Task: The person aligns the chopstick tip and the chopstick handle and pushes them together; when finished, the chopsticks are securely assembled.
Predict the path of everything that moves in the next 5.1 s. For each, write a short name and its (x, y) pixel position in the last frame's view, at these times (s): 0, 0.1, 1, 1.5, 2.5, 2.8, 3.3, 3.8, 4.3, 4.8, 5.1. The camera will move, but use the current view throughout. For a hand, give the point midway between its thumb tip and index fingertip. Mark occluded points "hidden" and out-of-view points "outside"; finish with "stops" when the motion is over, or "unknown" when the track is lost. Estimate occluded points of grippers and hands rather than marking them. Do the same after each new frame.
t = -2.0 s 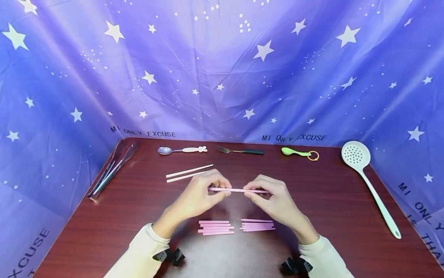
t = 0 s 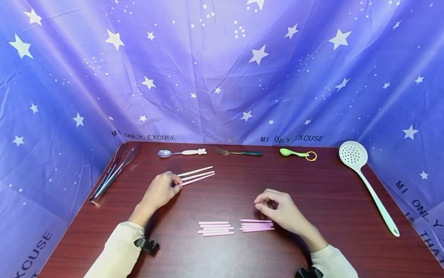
pink chopstick handle: (214, 222) (214, 222) (214, 222) (214, 222) (216, 222) (217, 223) (216, 220) (214, 208) (220, 186) stops
pink chopstick tip: (256, 220) (256, 220) (256, 220) (256, 220) (256, 222) (257, 222) (258, 221) (261, 210) (260, 189) (258, 189) (255, 190)
left hand: (183, 187) (183, 185) (196, 191) (221, 218) (224, 227) (224, 227) (224, 222) (223, 210) (230, 189) stops
right hand: (260, 206) (259, 206) (257, 211) (256, 219) (253, 225) (254, 225) (254, 222) (258, 213) (257, 191) (253, 192) (252, 193)

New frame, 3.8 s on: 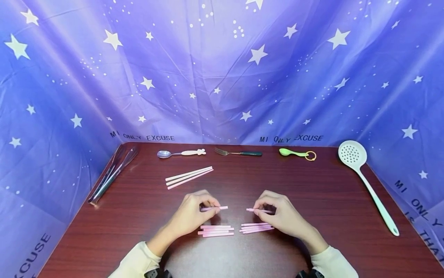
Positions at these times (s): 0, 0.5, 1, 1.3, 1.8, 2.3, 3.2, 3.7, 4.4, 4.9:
pink chopstick handle: (214, 208) (220, 187) (220, 189) (222, 190) (222, 191) stops
pink chopstick tip: (261, 211) (259, 189) (257, 189) (255, 191) (253, 191) (252, 192) (250, 193) stops
left hand: (222, 210) (229, 190) (229, 191) (230, 192) (230, 193) (232, 194) (235, 196) (235, 196) (236, 197) (231, 198)
right hand: (258, 213) (256, 192) (253, 192) (252, 194) (250, 194) (247, 195) (245, 197) stops

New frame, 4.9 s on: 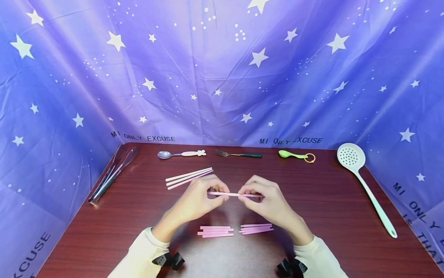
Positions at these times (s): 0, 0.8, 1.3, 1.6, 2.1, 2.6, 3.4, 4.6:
pink chopstick handle: (222, 194) (198, 193) (186, 187) (183, 187) (182, 186) (179, 189) stops
pink chopstick tip: (250, 195) (232, 190) (209, 181) (205, 179) stops
left hand: (231, 198) (199, 196) (184, 191) (182, 191) (181, 191) (188, 191) (222, 225) (224, 231)
right hand: (242, 199) (249, 194) (256, 197) (258, 201) (259, 205) (260, 210) (253, 226) (254, 228)

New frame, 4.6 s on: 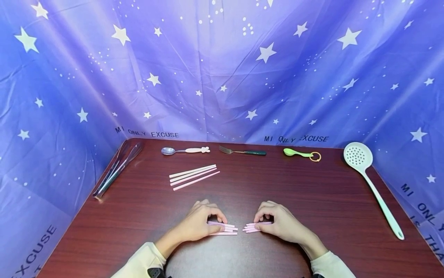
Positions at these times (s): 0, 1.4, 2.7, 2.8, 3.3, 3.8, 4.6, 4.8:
pink chopstick handle: (220, 224) (212, 200) (227, 185) (227, 185) (227, 187) stops
pink chopstick tip: (259, 224) (269, 208) (264, 187) (263, 187) (259, 189) (259, 189) stops
left hand: (228, 229) (220, 202) (234, 186) (234, 186) (235, 189) (235, 189) (237, 191) (239, 191)
right hand: (258, 227) (266, 210) (260, 189) (259, 190) (256, 191) (256, 191) (253, 193) (252, 193)

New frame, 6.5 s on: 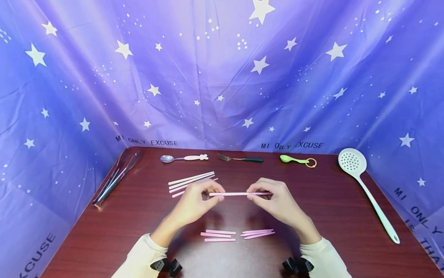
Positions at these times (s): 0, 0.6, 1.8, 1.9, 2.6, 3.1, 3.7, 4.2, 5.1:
pink chopstick handle: (224, 194) (210, 196) (187, 195) stops
pink chopstick tip: (255, 194) (244, 193) (209, 185) stops
left hand: (227, 197) (206, 199) (180, 202) (180, 201) (183, 199) (220, 220) (224, 234) stops
right hand: (251, 197) (252, 197) (261, 202) (261, 202) (259, 214) (257, 225) (254, 233) stops

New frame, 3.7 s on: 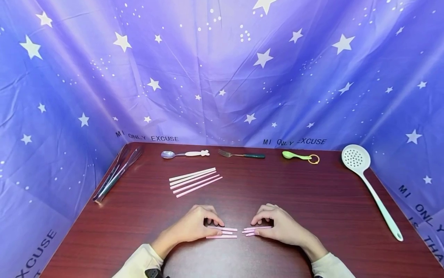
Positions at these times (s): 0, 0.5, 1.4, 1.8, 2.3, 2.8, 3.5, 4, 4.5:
pink chopstick handle: (223, 228) (223, 229) (222, 228) (222, 224) (217, 210) (219, 188) (225, 190) stops
pink chopstick tip: (259, 228) (259, 228) (259, 227) (259, 224) (265, 212) (267, 194) (264, 191) (260, 193) (259, 194)
left hand: (226, 231) (226, 232) (227, 231) (227, 227) (221, 212) (224, 191) (229, 192) stops
right hand: (256, 231) (257, 233) (258, 232) (258, 227) (264, 214) (265, 196) (261, 193) (257, 196) (256, 197)

